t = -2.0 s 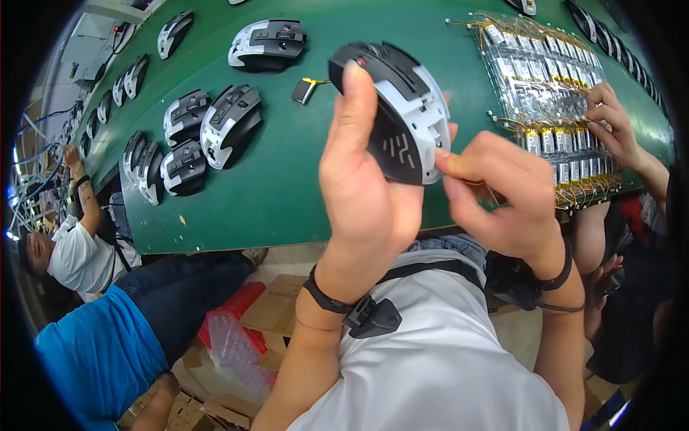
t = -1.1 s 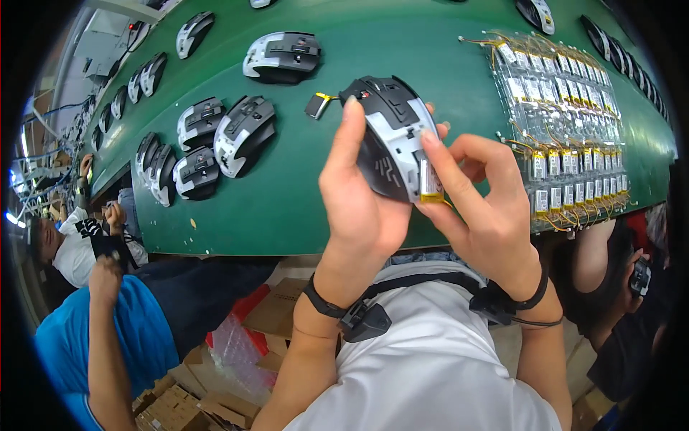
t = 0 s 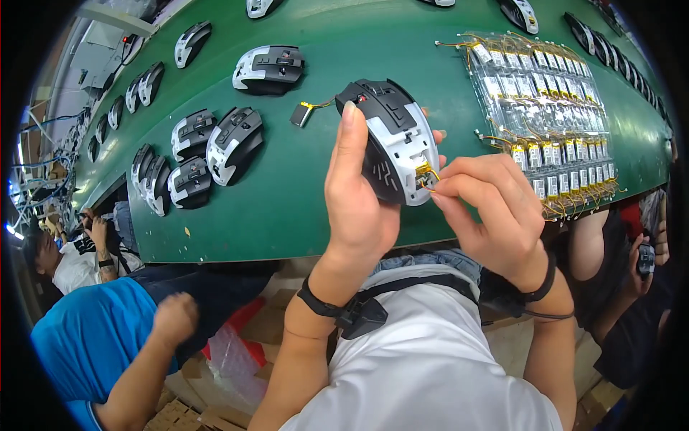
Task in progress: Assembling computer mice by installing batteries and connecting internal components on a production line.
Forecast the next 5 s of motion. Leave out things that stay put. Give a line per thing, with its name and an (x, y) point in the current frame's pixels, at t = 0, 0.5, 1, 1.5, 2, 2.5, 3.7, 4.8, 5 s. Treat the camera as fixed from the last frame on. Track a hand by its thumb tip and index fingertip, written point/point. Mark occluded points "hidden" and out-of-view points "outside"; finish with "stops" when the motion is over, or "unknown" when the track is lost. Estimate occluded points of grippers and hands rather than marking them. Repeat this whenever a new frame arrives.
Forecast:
black and silver mouse: (392, 140) (384, 135) (386, 133) (353, 4) outside outside outside hidden hidden
black and silver mouse: (262, 5) (262, 5) (262, 5) (262, 5) (262, 5) outside (394, 136) (355, 180) (354, 171)
small silver battery with wires: (423, 172) (415, 157) (416, 160) (360, 28) outside outside outside hidden hidden
small silver battery with wires: hidden hidden hidden hidden hidden hidden (501, 198) (476, 189) (471, 187)
left hand: (341, 109)/(404, 100) (330, 105)/(389, 94) (330, 101)/(395, 89) outside outside outside (347, 139)/(372, 96) (404, 224)/(363, 119) (372, 203)/(358, 120)
right hand: (442, 191)/(450, 181) (433, 202)/(422, 178) (445, 199)/(426, 174) (549, 175)/(541, 148) (550, 121)/(549, 110) (577, 142)/(575, 129) (463, 185)/(463, 177) (433, 170)/(448, 174) (433, 165)/(441, 158)

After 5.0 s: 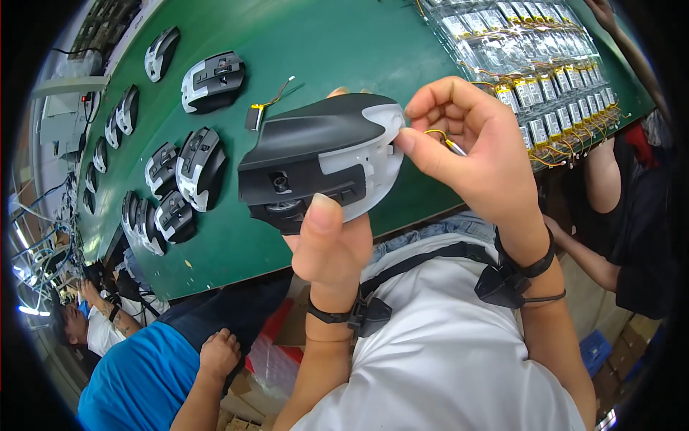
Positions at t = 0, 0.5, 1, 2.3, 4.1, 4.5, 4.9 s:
black and silver mouse: (323, 162) (331, 163) (315, 134) (330, 132) (332, 127) (347, 134) (352, 132)
small silver battery with wires: (455, 148) (453, 154) (450, 160) (383, 147) (371, 139) (386, 150) (389, 145)
left hand: (327, 204)/(302, 107) (361, 190)/(307, 120) (254, 139)/(285, 101) (276, 118)/(325, 85) (268, 121)/(322, 83) (293, 112)/(346, 85) (298, 111)/(353, 86)
right hand: (403, 133)/(413, 121) (392, 131)/(390, 127) (429, 184)/(421, 147) (415, 184)/(389, 158) (405, 152)/(396, 141) (424, 168)/(419, 160) (404, 166)/(412, 155)

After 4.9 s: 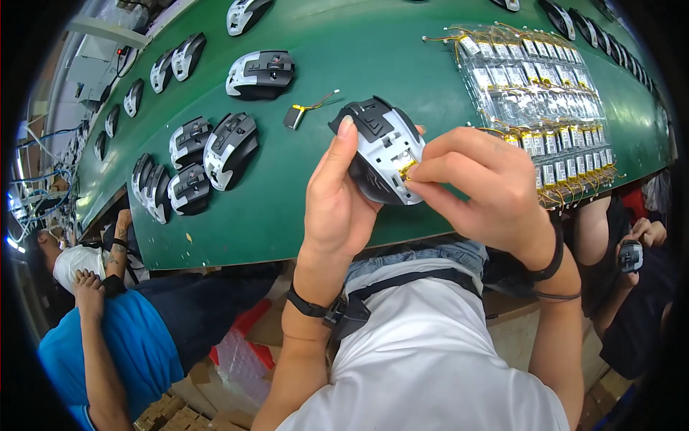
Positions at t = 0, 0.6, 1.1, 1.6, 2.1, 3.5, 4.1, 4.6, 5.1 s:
black and silver mouse: (380, 150) (389, 147) (372, 89) outside stops
black and silver mouse: (249, 13) (249, 13) (249, 13) (249, 13) outside (381, 159) (381, 161) (367, 144) (363, 171)
small silver battery with wires: (407, 168) (414, 163) (397, 107) (353, 7) (353, 7) hidden hidden hidden hidden
left hand: (343, 120)/(391, 112) (345, 117)/(396, 107) (346, 51)/(369, 53) outside (291, 8)/(250, 7) (345, 123)/(387, 115) (352, 122)/(388, 119) (336, 140)/(369, 98) (354, 183)/(340, 108)
right hand: (420, 186)/(429, 177) (448, 197)/(429, 173) (489, 178)/(469, 151) (546, 56)/(543, 47) (520, 41)/(520, 37) (428, 194)/(423, 187) (436, 204)/(427, 194) (428, 210)/(426, 171) (419, 209)/(412, 203)

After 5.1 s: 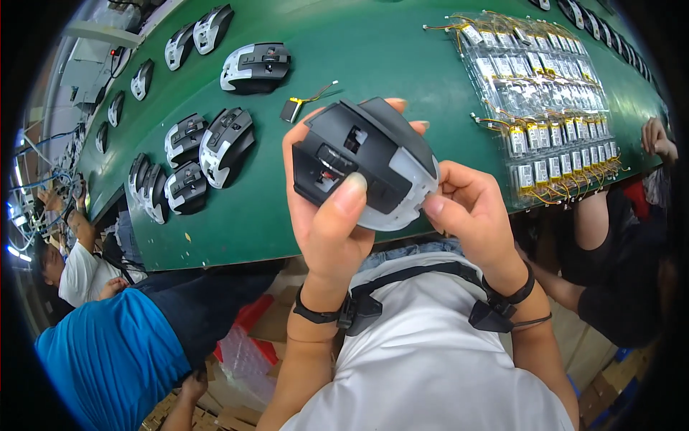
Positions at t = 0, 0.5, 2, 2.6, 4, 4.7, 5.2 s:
black and silver mouse: (364, 164) (369, 144) (382, 137) (405, 154) (397, 138) (381, 122) outside
small silver battery with wires: hidden hidden (428, 171) (435, 187) (426, 169) (413, 151) outside
left hand: (356, 179)/(338, 99) (336, 144)/(355, 91) (320, 109)/(379, 92) (343, 111)/(417, 109) (325, 102)/(401, 90) (307, 97)/(384, 77) outside
right hand: (424, 203)/(417, 197) (427, 194)/(425, 195) (445, 187)/(443, 157) (454, 220)/(449, 200) (443, 194)/(451, 184) (461, 205)/(441, 179) (555, 73)/(551, 59)

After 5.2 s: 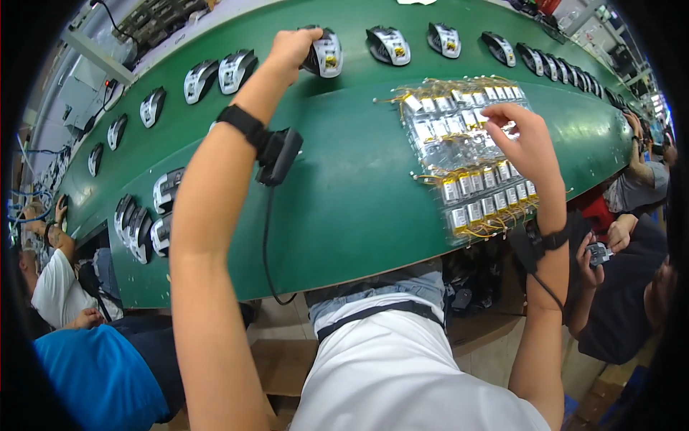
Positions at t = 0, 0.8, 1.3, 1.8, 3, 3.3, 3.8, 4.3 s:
black and silver mouse: (323, 52) (380, 49) stops
black and silver mouse: (237, 71) (264, 56) (326, 100) (336, 192) (322, 206) (314, 207) (331, 210) (332, 187)
small silver battery with wires: (329, 60) (382, 55) stops
small silver battery with wires: hidden hidden hidden hidden hidden (405, 220) (414, 203) (423, 184)
left hand: (320, 31)/(318, 40) (279, 62)/(245, 44) (308, 57)/(332, 65) (334, 210)/(341, 147) (333, 233)/(319, 151) (323, 233)/(315, 156) (352, 232)/(324, 160) (305, 171)/(338, 151)
right hand: (489, 126)/(487, 114) (433, 82)/(440, 83) (443, 96)/(439, 104) (399, 208)/(406, 205) (372, 202)/(381, 205) (370, 201)/(374, 195) (373, 203)/(372, 204) (410, 197)/(416, 165)

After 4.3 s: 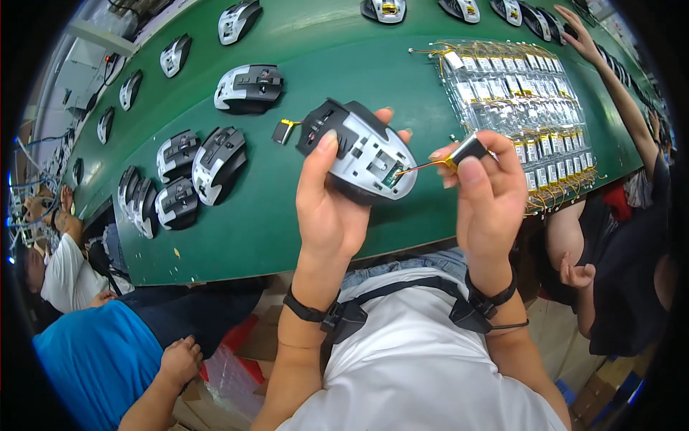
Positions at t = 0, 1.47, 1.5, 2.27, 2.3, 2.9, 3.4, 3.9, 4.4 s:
black and silver mouse: (358, 151) (384, 149) (384, 147) (367, 142) (364, 140) (447, 146) (505, 71) outside outside
black and silver mouse: (239, 20) (239, 20) (239, 20) (239, 20) (239, 20) (239, 20) (239, 20) (239, 20) outside
small silver battery with wires: (466, 152) (415, 178) (415, 176) (405, 163) (404, 161) (384, 168) (508, 111) outside outside
left hand: (327, 132)/(365, 108) (377, 124)/(398, 117) (377, 124)/(396, 116) (343, 114)/(384, 108) (339, 113)/(381, 105) (310, 117)/(352, 105) (312, 70)/(339, 69) outside/(292, 2) (291, 17)/(256, 5)
right hand: (452, 167)/(457, 129) (424, 188)/(431, 177) (424, 186)/(432, 175) (414, 188)/(421, 180) (410, 183)/(421, 175) (404, 203)/(395, 192) (406, 191)/(391, 161) (471, 215)/(470, 204) (520, 165)/(521, 153)

